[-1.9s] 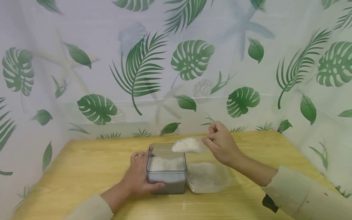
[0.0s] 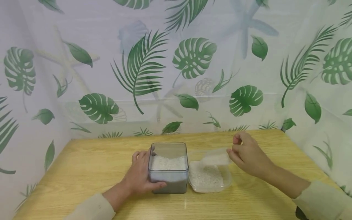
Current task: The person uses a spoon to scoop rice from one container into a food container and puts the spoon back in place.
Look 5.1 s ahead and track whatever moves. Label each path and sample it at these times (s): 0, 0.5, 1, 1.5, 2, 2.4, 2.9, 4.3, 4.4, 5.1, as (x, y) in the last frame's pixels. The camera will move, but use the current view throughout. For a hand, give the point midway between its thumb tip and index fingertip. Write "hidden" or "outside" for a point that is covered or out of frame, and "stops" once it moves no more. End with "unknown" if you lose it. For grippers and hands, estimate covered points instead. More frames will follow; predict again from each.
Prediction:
translucent plastic scoop: (217, 158) (213, 168) (212, 151) (191, 143) (174, 154) (171, 158) (166, 161) (171, 160) (171, 159) (188, 149)
right hand: (234, 151) (228, 157) (229, 143) (210, 135) (191, 141) (187, 148) (183, 157) (192, 154) (194, 152) (212, 144)

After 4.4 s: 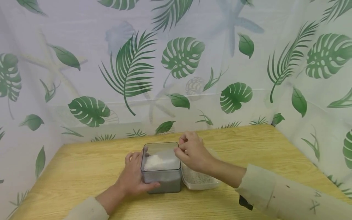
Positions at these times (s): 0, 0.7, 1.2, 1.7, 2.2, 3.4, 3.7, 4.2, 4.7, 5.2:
translucent plastic scoop: (163, 159) (180, 148) (209, 145) (224, 155) (229, 165) (230, 166) (230, 165) (225, 164) (211, 156) (184, 147)
right hand: (186, 151) (203, 143) (230, 143) (243, 153) (246, 158) (247, 155) (246, 154) (239, 152) (228, 144) (207, 141)

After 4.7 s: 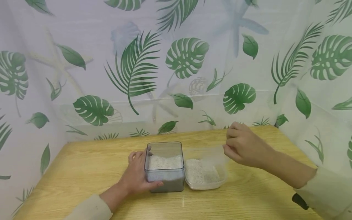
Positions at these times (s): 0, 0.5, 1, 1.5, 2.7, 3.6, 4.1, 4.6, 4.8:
translucent plastic scoop: (215, 156) (188, 147) (170, 152) (165, 157) (161, 159) stops
right hand: (231, 145) (210, 141) (187, 140) (181, 145) (178, 151) stops

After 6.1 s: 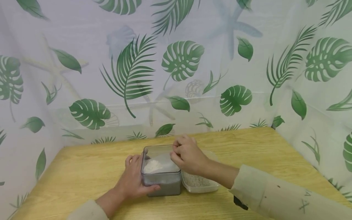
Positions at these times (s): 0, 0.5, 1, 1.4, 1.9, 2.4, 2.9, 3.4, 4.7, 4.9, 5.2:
translucent plastic scoop: (161, 163) (165, 159) (175, 153) (187, 149) (210, 146) (225, 154) (228, 155) (228, 155) (222, 160) (218, 161) (210, 152)
right hand: (182, 154) (186, 150) (197, 147) (208, 144) (228, 144) (241, 151) (243, 151) (243, 150) (237, 151) (235, 152) (228, 144)

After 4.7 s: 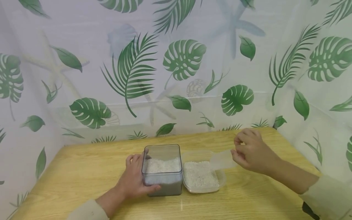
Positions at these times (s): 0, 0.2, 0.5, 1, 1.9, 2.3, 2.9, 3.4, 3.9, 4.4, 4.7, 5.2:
translucent plastic scoop: (223, 160) (219, 161) (212, 152) (185, 144) (168, 163) (168, 165) (168, 167) (166, 168) (163, 167) (160, 166) stops
right hand: (239, 151) (236, 152) (230, 144) (204, 135) (175, 149) (176, 151) (183, 155) (183, 154) (180, 157) (176, 160) (176, 160) (174, 158)

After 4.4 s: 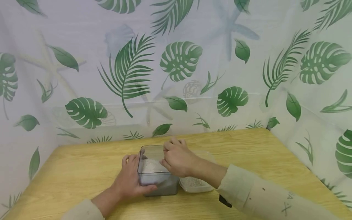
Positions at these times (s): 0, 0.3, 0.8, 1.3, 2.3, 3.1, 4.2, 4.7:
translucent plastic scoop: (156, 166) (156, 166) (155, 165) (156, 164) (157, 163) (160, 162) (174, 151) (188, 144)
right hand: (172, 160) (172, 160) (170, 158) (173, 157) (174, 153) (178, 152) (195, 144) (207, 139)

